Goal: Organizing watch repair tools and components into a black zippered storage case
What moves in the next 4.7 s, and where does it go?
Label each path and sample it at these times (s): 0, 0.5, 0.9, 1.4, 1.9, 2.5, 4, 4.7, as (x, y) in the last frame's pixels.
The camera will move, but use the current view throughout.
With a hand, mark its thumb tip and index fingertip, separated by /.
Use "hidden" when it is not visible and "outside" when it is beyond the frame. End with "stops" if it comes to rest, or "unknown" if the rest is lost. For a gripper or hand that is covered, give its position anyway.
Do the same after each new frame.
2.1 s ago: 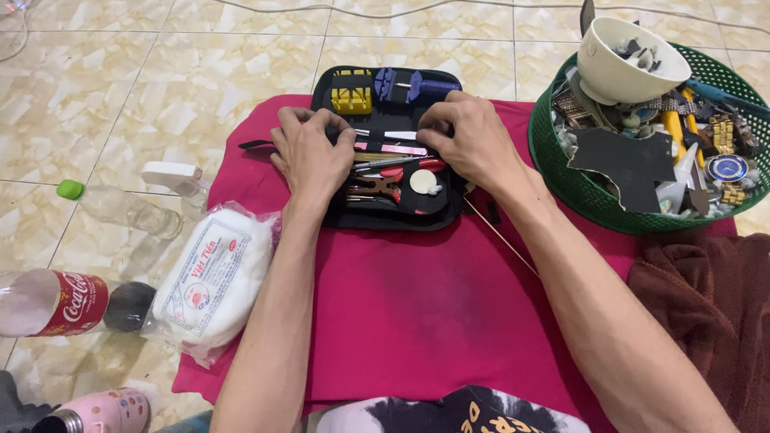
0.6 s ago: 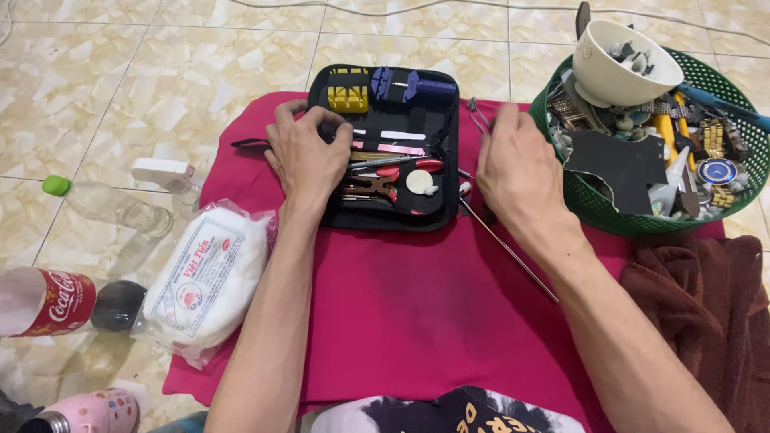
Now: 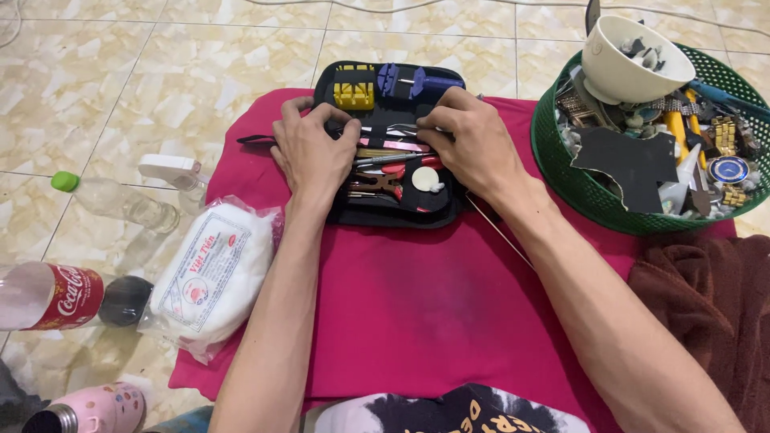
small watchmaker's hammer: (499, 231) (499, 231) (499, 231) (499, 231) (499, 231) (499, 231) (499, 231) (485, 205)
silver tweezers: (399, 130) (395, 131) (372, 130) (389, 127) (366, 126) (395, 129) stops
silver spring bar tool: (390, 159) (390, 159) (390, 159) (390, 159) (390, 159) (390, 159) (390, 118) (390, 145)
left hand: (353, 124)/(349, 125) (349, 125)/(347, 126) (332, 124)/(342, 115) (343, 122)/(346, 120) (338, 119)/(345, 120) (347, 118)/(344, 125) (324, 95)/(338, 115) (334, 98)/(324, 101)
right hand: (421, 130)/(421, 127) (426, 137)/(411, 144) (410, 127)/(397, 138) (419, 127)/(419, 121) (387, 126)/(389, 122) (466, 125)/(454, 114) (435, 116)/(427, 109) (411, 168)/(422, 143)

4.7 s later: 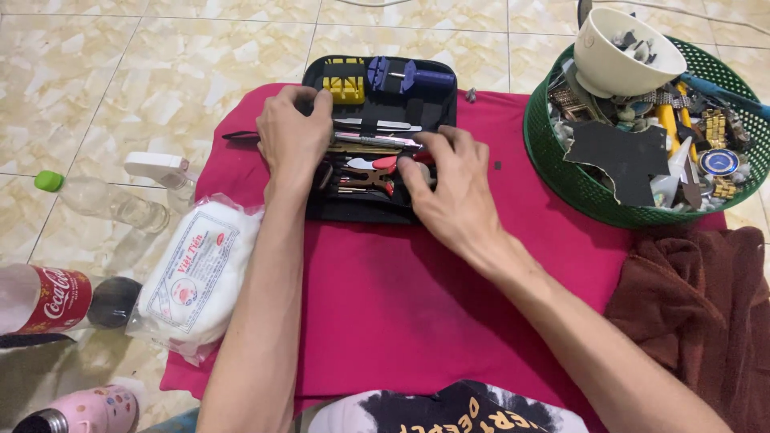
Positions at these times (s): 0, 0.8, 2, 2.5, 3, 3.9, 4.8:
small watchmaker's hammer: (479, 202) (467, 180) (354, 101) (368, 112) (389, 113) (385, 111) (394, 116)
left hand: (324, 93)/(315, 96) (330, 103)/(319, 103) (338, 117)/(341, 112) (350, 135)/(354, 126) (382, 158)/(382, 142) (377, 164)/(376, 133) (388, 119)/(398, 119)
right hand: (403, 163)/(415, 138) (477, 197)/(491, 192) (431, 103)/(423, 93) (438, 112)/(433, 105) (434, 113)/(429, 106) (415, 112)/(416, 113) (422, 104)/(420, 113)

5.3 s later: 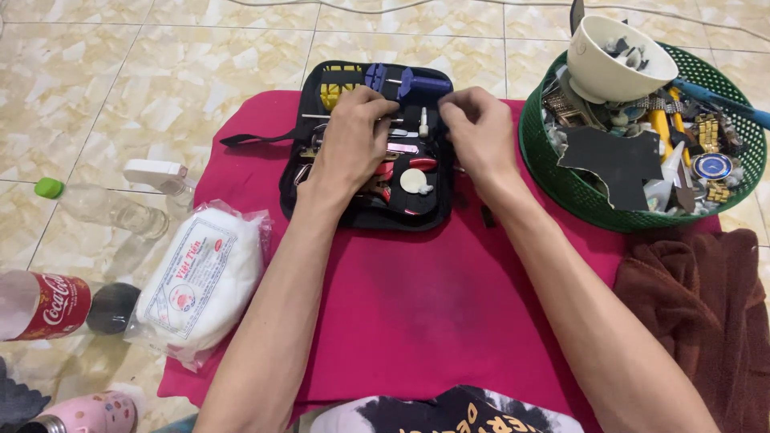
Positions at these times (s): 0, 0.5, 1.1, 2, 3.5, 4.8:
small watchmaker's hammer: (387, 120) (352, 126) stops
gold utility knife: (368, 157) (368, 157) (368, 157) (335, 152) (392, 114) (389, 115)
small metal pin punch: hidden (457, 168) (484, 153) (354, 111) hidden hidden
left hand: (390, 117)/(401, 114) (342, 101)/(359, 98) (313, 119)/(313, 104) (271, 121)/(290, 99) (301, 119)/(311, 109) (283, 129)/(298, 105)
right hand: (446, 108)/(442, 101) (466, 171)/(466, 167) (505, 159)/(509, 153) (355, 158)/(353, 140) (364, 149)/(355, 131) (324, 168)/(334, 165)

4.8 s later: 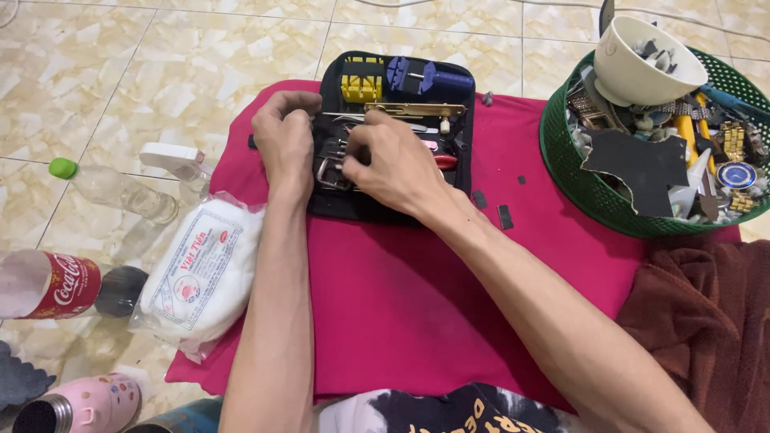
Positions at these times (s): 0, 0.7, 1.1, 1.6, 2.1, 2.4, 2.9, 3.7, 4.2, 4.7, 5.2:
small metal pin punch: hidden (467, 101) (580, 83) (408, 109) (328, 137) (315, 147) hidden hidden hidden hidden hidden
rose-gold square watch case: (334, 173) (497, 95) (539, 105) (593, 118) stops
left hand: (302, 120)/(318, 96) (307, 120)/(321, 98) (307, 120)/(322, 99) (307, 120)/(322, 98) (292, 113)/(308, 92) (290, 110)/(306, 93) (287, 111)/(299, 96) (291, 107)/(303, 96) (292, 108)/(303, 94) (307, 103)/(320, 91) (308, 107)/(323, 96)
right hand: (344, 161)/(353, 158) (483, 111)/(482, 106) (580, 91)/(566, 87) (404, 140)/(406, 83) (336, 149)/(330, 146) (326, 159)/(307, 134) (317, 164)/(307, 158) (329, 165)/(337, 154) (327, 173)/(331, 169) (373, 145)/(364, 141) (438, 117)/(449, 85)

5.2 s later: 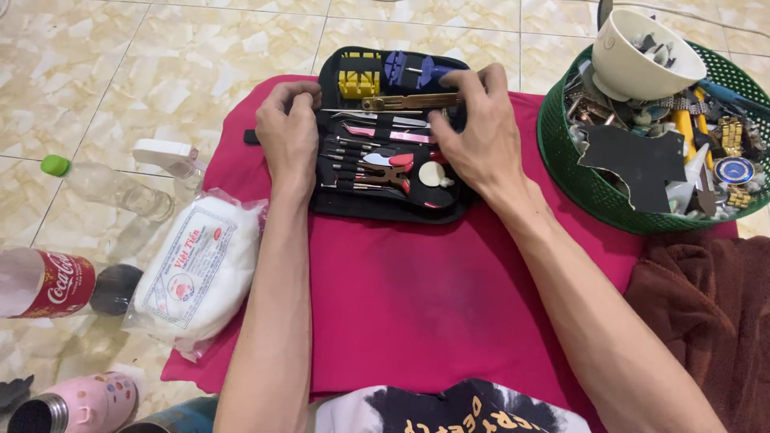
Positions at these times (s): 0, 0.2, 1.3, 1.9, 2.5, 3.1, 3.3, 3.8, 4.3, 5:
gold utility knife: (411, 102) (408, 101) (388, 121) (385, 123) (374, 121) (387, 128) stops
left hand: (305, 102)/(321, 90) (305, 103)/(321, 90) (342, 126)/(355, 87) (355, 116)/(349, 99) (356, 115)/(353, 112) (366, 109)/(357, 94) (354, 103)/(356, 96) (326, 97)/(335, 89) (323, 107)/(331, 95) (310, 105)/(320, 90)
right hand: (437, 112)/(448, 80) (433, 105)/(445, 100) (412, 107)/(406, 91) (415, 99)/(410, 95) (408, 90)/(405, 90) (458, 101)/(450, 102) (461, 118)/(448, 108) (438, 120)/(449, 121) (435, 121)/(445, 121) (438, 177)/(439, 162)

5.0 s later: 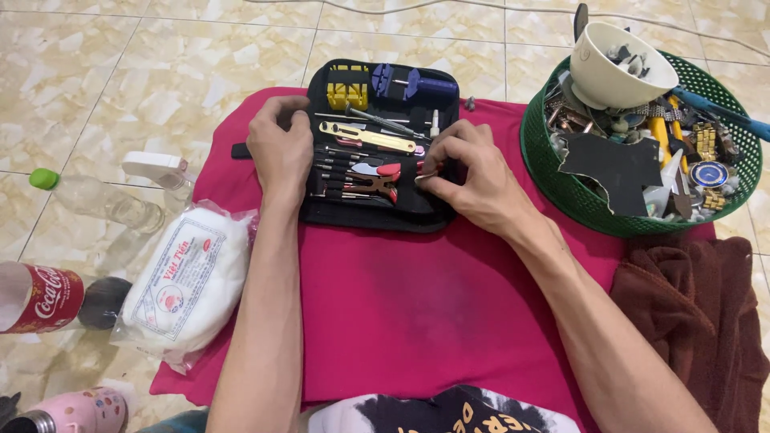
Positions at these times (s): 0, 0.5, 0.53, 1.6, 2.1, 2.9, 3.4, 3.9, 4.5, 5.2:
round white watch dial: (426, 177) (536, 99) (551, 96) (570, 118) stops
thin precision screwdriver: (342, 152) (342, 152) (342, 152) (342, 152) (333, 149) (335, 152) (320, 146) (292, 155) (299, 176) (302, 188)
left hand: (298, 116)/(307, 101) (302, 113)/(307, 101) (303, 113)/(307, 101) (299, 112)/(307, 100) (287, 108)/(294, 94) (291, 110)/(297, 95) (276, 103)/(283, 91) (218, 105)/(255, 98) (247, 97)/(269, 98) (316, 113)/(302, 101)
right hand: (425, 185)/(425, 170) (529, 114)/(524, 97) (535, 112)/(530, 95) (365, 158)/(362, 156) (369, 156)/(357, 158) (366, 145)/(366, 144) (345, 153)/(342, 149) (309, 174)/(298, 169) (310, 181)/(303, 179) (310, 193)/(312, 189)

